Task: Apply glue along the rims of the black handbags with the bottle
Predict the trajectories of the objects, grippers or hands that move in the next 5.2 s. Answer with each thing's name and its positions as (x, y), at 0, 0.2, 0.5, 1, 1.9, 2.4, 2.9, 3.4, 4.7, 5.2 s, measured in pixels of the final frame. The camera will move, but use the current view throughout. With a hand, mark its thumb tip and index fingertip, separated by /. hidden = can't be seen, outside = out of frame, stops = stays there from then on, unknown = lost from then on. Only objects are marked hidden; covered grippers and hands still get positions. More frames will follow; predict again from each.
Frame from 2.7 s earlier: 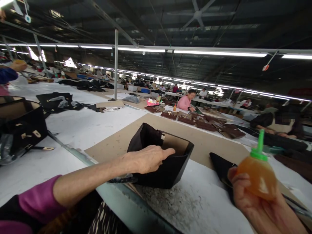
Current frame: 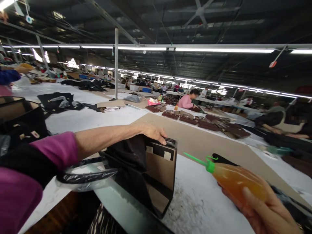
amber glue bottle with green nozzle: (236, 183) (234, 176) (230, 169) (226, 171) (228, 173) (225, 180) (220, 192) (212, 203) (209, 214) (193, 190)
black handbag with tan interior and wrapped handles: (141, 170) (146, 170) (149, 172) (148, 174) (148, 174) (149, 174) (150, 175) (152, 174) (137, 173) (136, 175)
left hand: (164, 145)/(161, 145) (168, 146)/(164, 147) (169, 148)/(165, 148) (169, 149)/(166, 149) (169, 150)/(166, 150) (170, 151)/(167, 151) (171, 152)/(168, 152) (172, 154)/(169, 154) (152, 149)/(164, 153) (151, 157)/(159, 159)
right hand: (242, 186)/(238, 170) (234, 183)/(241, 164) (228, 179)/(237, 158) (227, 182)/(235, 161) (226, 180)/(233, 162) (225, 186)/(231, 167) (222, 199)/(224, 180) (215, 209)/(216, 191) (213, 213)/(208, 202) (193, 192)/(197, 184)

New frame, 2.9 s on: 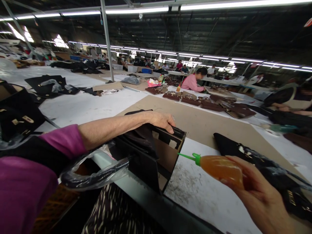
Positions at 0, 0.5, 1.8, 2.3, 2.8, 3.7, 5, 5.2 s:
amber glue bottle with green nozzle: (220, 170) (211, 179) (206, 187) (191, 166) (188, 167) (186, 181) (177, 212) (176, 217)
black handbag with tan interior and wrapped handles: (149, 155) (150, 154) (134, 154) (134, 156) (131, 162) stops
left hand: (171, 133)/(168, 133) (172, 135)/(169, 135) (149, 130)/(162, 134) (150, 139)/(157, 140) (147, 146)/(156, 146) (147, 150)/(154, 149) (147, 148)/(156, 148) (147, 147)/(155, 148)
right hand: (223, 176)/(227, 159) (213, 184)/(215, 168) (211, 187)/(206, 177) (192, 169)/(196, 161) (187, 168)/(192, 160) (187, 180)/(189, 173) (177, 215)/(178, 198) (176, 219)/(176, 202)

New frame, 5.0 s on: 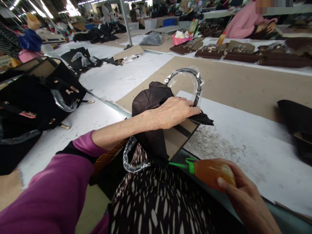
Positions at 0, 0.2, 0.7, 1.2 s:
amber glue bottle with green nozzle: (214, 174) (212, 177) (214, 181) (211, 186)
right hand: (215, 176)/(214, 163) (214, 179)/(212, 165) (218, 176)/(212, 170) (217, 186)/(211, 174)

